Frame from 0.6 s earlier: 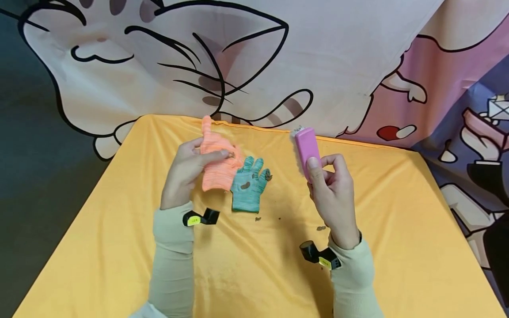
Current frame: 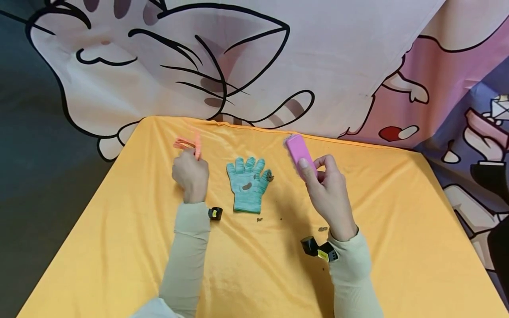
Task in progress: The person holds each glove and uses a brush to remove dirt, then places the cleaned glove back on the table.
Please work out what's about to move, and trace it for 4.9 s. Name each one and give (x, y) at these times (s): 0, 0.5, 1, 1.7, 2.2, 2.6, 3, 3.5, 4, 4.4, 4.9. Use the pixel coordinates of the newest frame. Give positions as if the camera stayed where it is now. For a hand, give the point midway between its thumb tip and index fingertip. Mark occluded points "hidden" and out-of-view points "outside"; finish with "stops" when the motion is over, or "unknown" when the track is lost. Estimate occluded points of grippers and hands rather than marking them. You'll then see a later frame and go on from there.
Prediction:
orange knit glove: (192, 147) (206, 172) stops
teal knit glove: (248, 185) (248, 185) (248, 185) (247, 187) (248, 175) (256, 176) (257, 175) (257, 170) (253, 168) (249, 176) (257, 169)
pink cleaning brush: (303, 162) (306, 162) (313, 160) (306, 168) (291, 174) (291, 172) (295, 168) (302, 166) (304, 166) (294, 166) (296, 163)
left hand: (197, 160) (231, 179) (242, 171) (236, 183) (252, 169) (258, 157) (254, 148) (269, 164) (266, 160) (263, 155) (277, 159)
right hand: (307, 167) (310, 168) (317, 164) (302, 172) (287, 180) (288, 174) (293, 167) (295, 163) (296, 167) stops

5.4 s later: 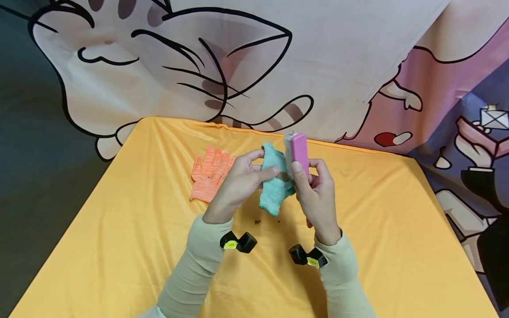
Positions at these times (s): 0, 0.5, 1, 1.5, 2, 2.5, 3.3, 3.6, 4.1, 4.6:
teal knit glove: (275, 178) (276, 185) (279, 179) (267, 161) (273, 168) (280, 165) (271, 160) (275, 164) (267, 158) (268, 164)
pink cleaning brush: (300, 164) (299, 165) (298, 163) (293, 164) (290, 163) (309, 158) (313, 157) (301, 162) (307, 162) (285, 168)
left hand: (279, 162) (283, 165) (282, 162) (259, 150) (280, 155) (271, 163) (265, 151) (279, 161) (262, 152) (274, 155)
right hand: (297, 169) (301, 165) (303, 164) (299, 167) (297, 166) (310, 162) (315, 159) (299, 168) (307, 164) (284, 172)

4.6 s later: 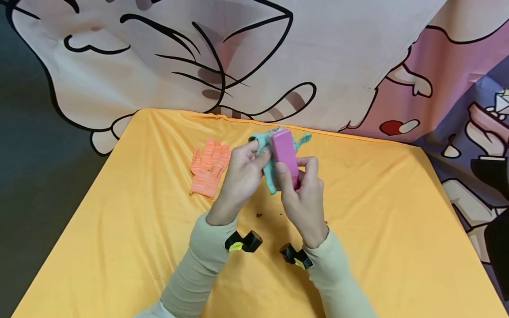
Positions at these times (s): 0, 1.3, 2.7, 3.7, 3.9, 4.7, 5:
teal knit glove: (269, 159) (254, 151) (269, 157) (266, 157) stops
pink cleaning brush: (286, 163) (312, 152) (314, 158) (298, 164) (282, 170) (287, 166) (304, 157)
left hand: (275, 149) (251, 139) (256, 146) (259, 144) (260, 146) (264, 150) (248, 147)
right hand: (286, 167) (308, 155) (313, 162) (296, 169) (282, 175) (286, 171) (303, 162)

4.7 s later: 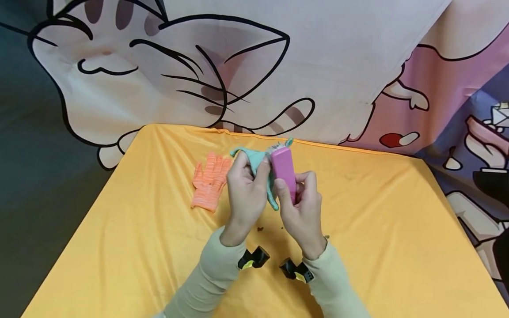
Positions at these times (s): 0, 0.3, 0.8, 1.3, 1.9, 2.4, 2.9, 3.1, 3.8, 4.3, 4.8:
teal knit glove: (264, 170) (261, 172) (270, 175) (269, 180) (266, 176) (274, 180) (269, 175) (270, 175) (268, 176) (259, 171) (258, 170)
pink cleaning brush: (285, 178) (302, 169) (301, 172) (305, 181) (293, 176) (316, 171) (296, 173) (298, 173) (292, 175) (310, 167) (289, 173)
left hand: (262, 163) (246, 159) (265, 158) (276, 165) (271, 174) (273, 174) (273, 168) (272, 167) (275, 168) (257, 162) (258, 158)
right hand: (284, 183) (301, 174) (300, 180) (305, 182) (291, 182) (312, 173) (294, 179) (297, 176) (293, 178) (306, 171) (289, 176)

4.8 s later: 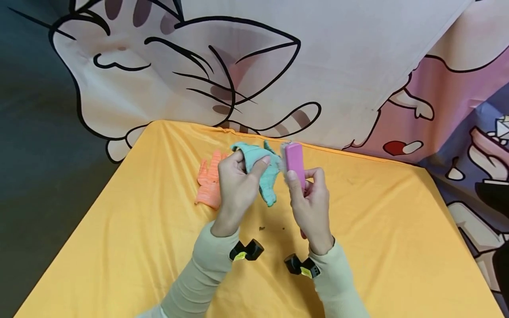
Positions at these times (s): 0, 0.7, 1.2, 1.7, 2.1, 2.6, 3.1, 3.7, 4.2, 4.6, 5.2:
teal knit glove: (266, 169) (264, 168) (265, 167) (266, 170) (270, 171) (275, 171) (271, 175) (244, 162) (259, 172) stops
pink cleaning brush: (296, 174) (293, 176) (311, 174) (307, 174) (296, 179) (324, 169) (299, 178) (295, 180) (284, 183) (287, 181) (291, 179)
left hand: (267, 157) (271, 158) (268, 161) (267, 161) (275, 166) (275, 162) (278, 164) (236, 148) (263, 156) (255, 156) (254, 155)
right hand: (296, 177) (293, 180) (306, 179) (306, 175) (295, 183) (319, 174) (296, 185) (292, 188) (282, 190) (287, 187) (294, 186)

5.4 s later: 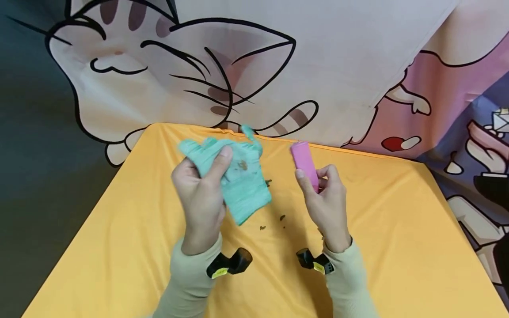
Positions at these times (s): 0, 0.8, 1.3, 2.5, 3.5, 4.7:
teal knit glove: (239, 173) (252, 173) (256, 170) (294, 186) (275, 169) (271, 174)
pink cleaning brush: (306, 170) (285, 183) (306, 176) (320, 182) (320, 182) (305, 184)
left hand: (229, 149) (249, 154) (248, 153) (281, 164) (275, 159) (280, 163)
right hand: (304, 176) (287, 192) (304, 186) (310, 180) (302, 179) (292, 190)

